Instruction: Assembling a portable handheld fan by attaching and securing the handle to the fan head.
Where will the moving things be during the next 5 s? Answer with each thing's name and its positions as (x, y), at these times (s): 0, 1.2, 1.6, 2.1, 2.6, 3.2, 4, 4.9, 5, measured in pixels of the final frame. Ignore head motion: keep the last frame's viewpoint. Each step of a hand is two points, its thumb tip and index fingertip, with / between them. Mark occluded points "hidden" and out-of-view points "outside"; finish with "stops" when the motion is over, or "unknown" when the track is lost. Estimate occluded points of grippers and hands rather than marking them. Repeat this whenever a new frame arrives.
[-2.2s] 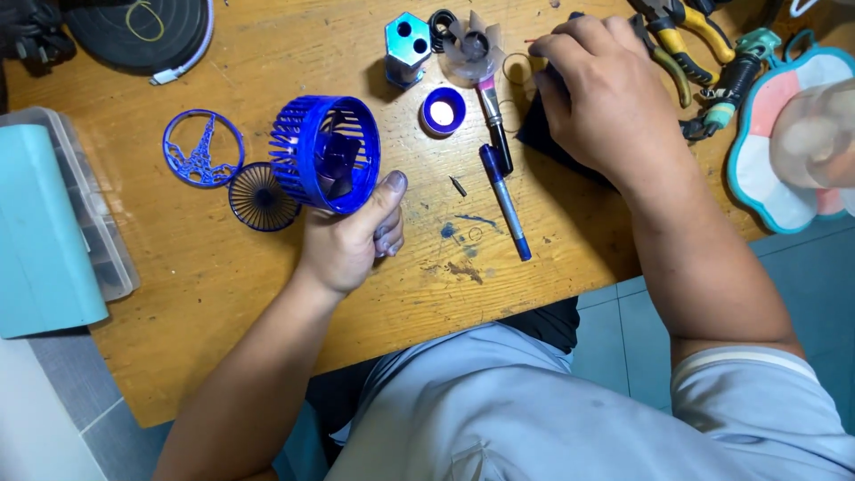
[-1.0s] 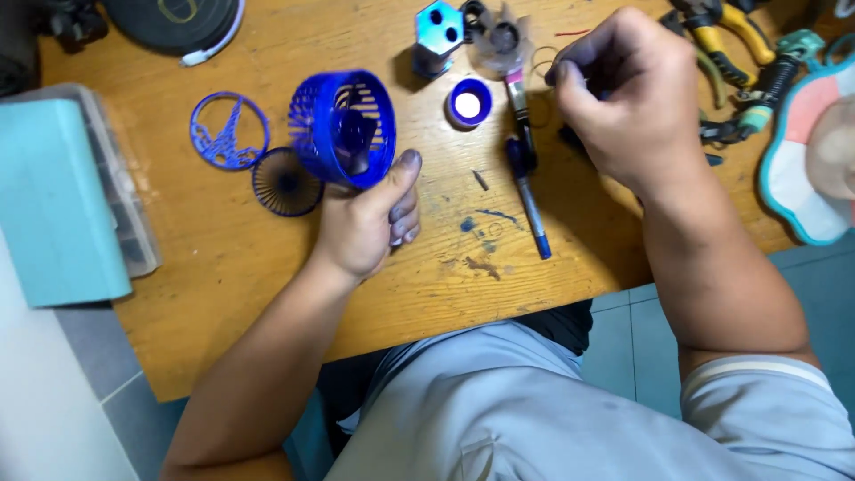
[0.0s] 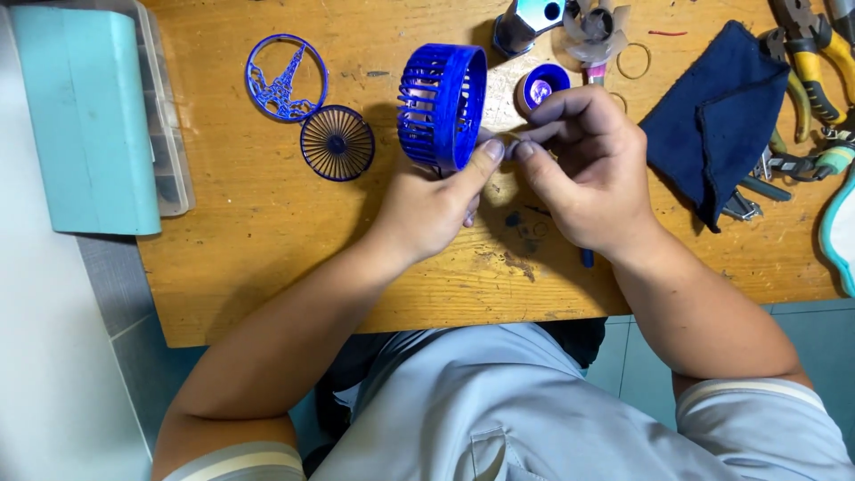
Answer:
blue handheld fan with lavender handle: (444, 118) (432, 129) (472, 146) (470, 133) (505, 162) (497, 153) (485, 149) (499, 167) (499, 168)
thin yellow rubber band: (509, 138) hidden hidden hidden (534, 161) (506, 156) (488, 156) (488, 189) (489, 187)
left hand: (496, 149)/(498, 168) (493, 158)/(503, 121) (494, 161)/(471, 97) (469, 141)/(464, 108) (503, 175)/(507, 131) (499, 156)/(497, 118) (498, 172)/(489, 127) (499, 219)/(512, 139) (494, 218)/(509, 140)
right hand: (521, 145)/(538, 120) (507, 177)/(510, 136) (546, 156)/(536, 119) (606, 101)/(659, 23) (516, 191)/(582, 70) (516, 187)/(550, 111) (519, 177)/(522, 183) (517, 227)/(494, 204) (512, 234)/(494, 213)

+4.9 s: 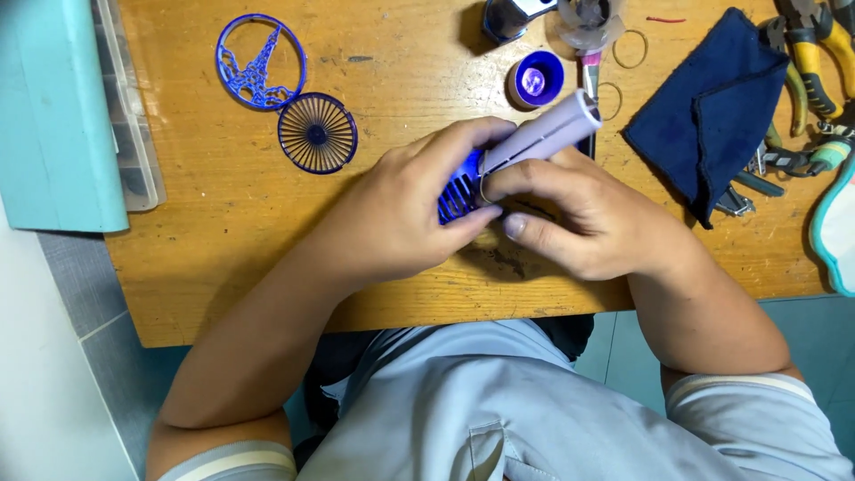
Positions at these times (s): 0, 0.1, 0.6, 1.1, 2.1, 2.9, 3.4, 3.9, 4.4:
blue handheld fan with lavender handle: (494, 162) (494, 163) (486, 169) (472, 171) (451, 176) (466, 177) (449, 173) (455, 184) (464, 174)
thin yellow rubber band: (482, 184) (482, 183) (487, 196) (521, 202) (516, 195) (480, 181) (484, 188) (490, 174) (483, 186)
left hand: (493, 216)/(508, 132) (488, 214)/(505, 133) (485, 209)/(493, 155) (490, 152)/(485, 158) (458, 155)/(483, 149) (475, 195)/(456, 199) (461, 147)/(473, 141) (459, 142)/(487, 138) (469, 141)/(495, 122)
right hand: (512, 226)/(488, 201) (507, 233)/(488, 209) (523, 204)/(527, 206) (567, 230)/(593, 244) (584, 205)/(614, 226) (512, 240)/(488, 207) (511, 233)/(510, 228) (530, 190)/(536, 205) (510, 218)/(505, 211)

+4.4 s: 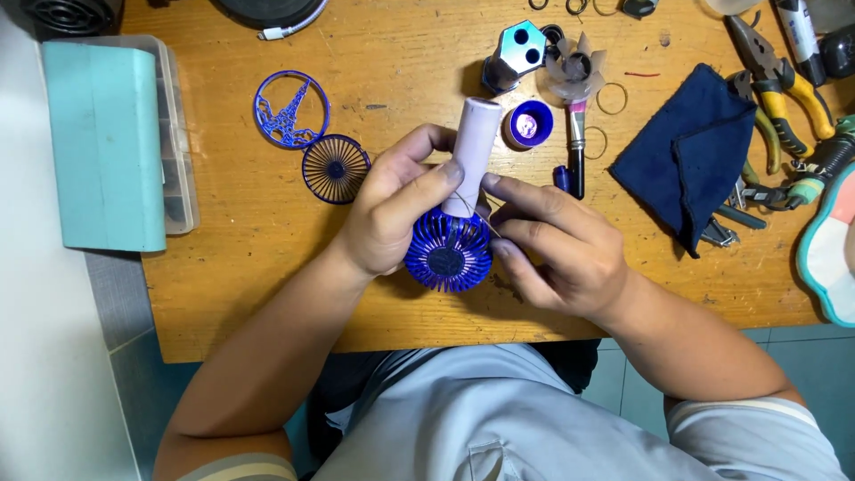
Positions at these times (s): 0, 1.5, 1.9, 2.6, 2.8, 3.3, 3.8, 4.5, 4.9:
blue handheld fan with lavender handle: (461, 203) (454, 187) (463, 198) (490, 200) (490, 191) (472, 219) (472, 221) (456, 201) (453, 217)
thin yellow rubber band: (477, 214) (498, 206) (535, 227) (553, 201) (530, 211) (487, 229) (493, 229) stops
left hand: (464, 175)/(487, 160) (464, 167)/(471, 155) (467, 178)/(482, 166) (480, 205)/(490, 168) (449, 221)/(489, 167) (484, 197)/(490, 200) (475, 201)/(478, 200) (454, 170)/(465, 174) (445, 193)/(464, 188)
right hand: (501, 241)/(497, 236) (525, 219)/(542, 237) (582, 247)/(586, 256) (701, 274)/(528, 178) (496, 351)/(475, 226) (500, 255)/(506, 245) (541, 288)/(513, 252) (517, 267)/(533, 268) (538, 241)/(552, 260)

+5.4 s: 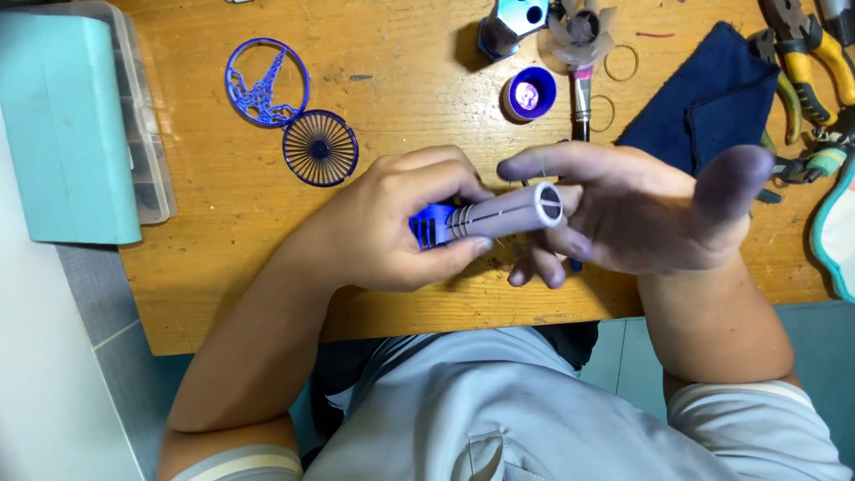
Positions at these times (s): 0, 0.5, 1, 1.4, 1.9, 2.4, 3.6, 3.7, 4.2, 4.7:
blue handheld fan with lavender handle: (468, 220) (469, 228) (478, 189) (458, 176) (460, 182) (460, 187) (498, 192) (496, 183) (454, 148) (475, 167)
thin yellow rubber band: (462, 222) (469, 223) (472, 191) (465, 149) (486, 198) (518, 214) hidden hidden (446, 153) (462, 162)
left hand: (481, 242)/(484, 210) (478, 250)/(480, 221) (493, 205)/(498, 159) (467, 158)/(462, 171) (474, 149)/(478, 137) (479, 218)/(469, 153) (477, 189)/(490, 164) (479, 188)/(482, 159) (453, 165)/(451, 116) (483, 192)/(487, 121)
right hand: (757, 154)/(509, 171) (675, 364)/(515, 224) (560, 237)/(519, 207) (527, 182)/(518, 166) (507, 262)/(487, 241) (666, 165)/(602, 100) (565, 243)/(538, 180) (562, 285)/(513, 247) (488, 257)/(469, 211) (506, 195)/(507, 144)

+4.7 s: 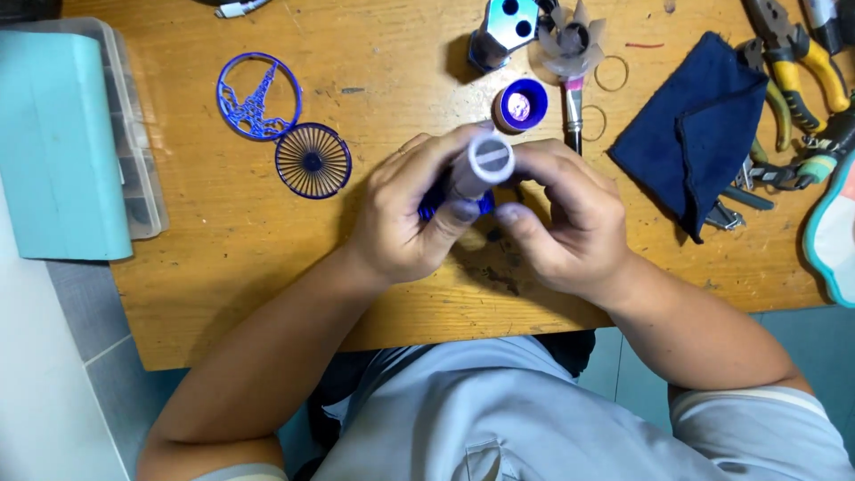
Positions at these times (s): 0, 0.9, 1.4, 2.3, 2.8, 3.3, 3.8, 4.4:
blue handheld fan with lavender handle: (470, 178) (493, 182) (490, 192) (488, 196) (489, 199) (478, 201) (475, 204) (484, 174)
thin yellow rubber band: (458, 172) (483, 186) (477, 191) (474, 195) (475, 197) (465, 198) (461, 202) (473, 171)
left hand: (478, 203)/(483, 132) (488, 217)/(488, 164) (489, 230)/(480, 146) (488, 227)/(475, 153) (482, 229)/(474, 154) (470, 239)/(468, 161) (456, 218)/(476, 182) (472, 182)/(491, 139)
right hand: (502, 205)/(503, 155) (503, 206)/(509, 155) (500, 216)/(504, 167) (485, 221)/(500, 172) (487, 219)/(490, 182) (483, 218)/(475, 171) (498, 210)/(467, 179) (508, 181)/(486, 130)

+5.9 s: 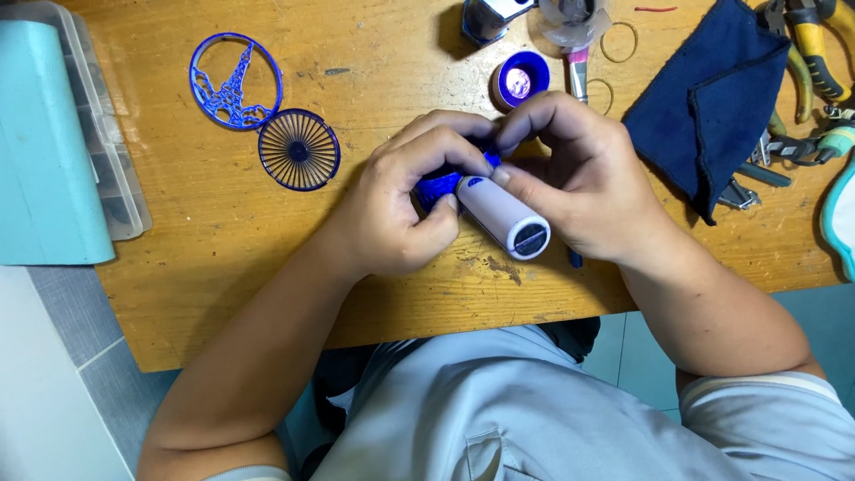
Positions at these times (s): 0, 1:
blue handheld fan with lavender handle: (477, 195) (488, 210)
left hand: (444, 201)/(485, 174) (458, 215)/(478, 194)
right hand: (495, 173)/(505, 139) (500, 186)/(508, 159)

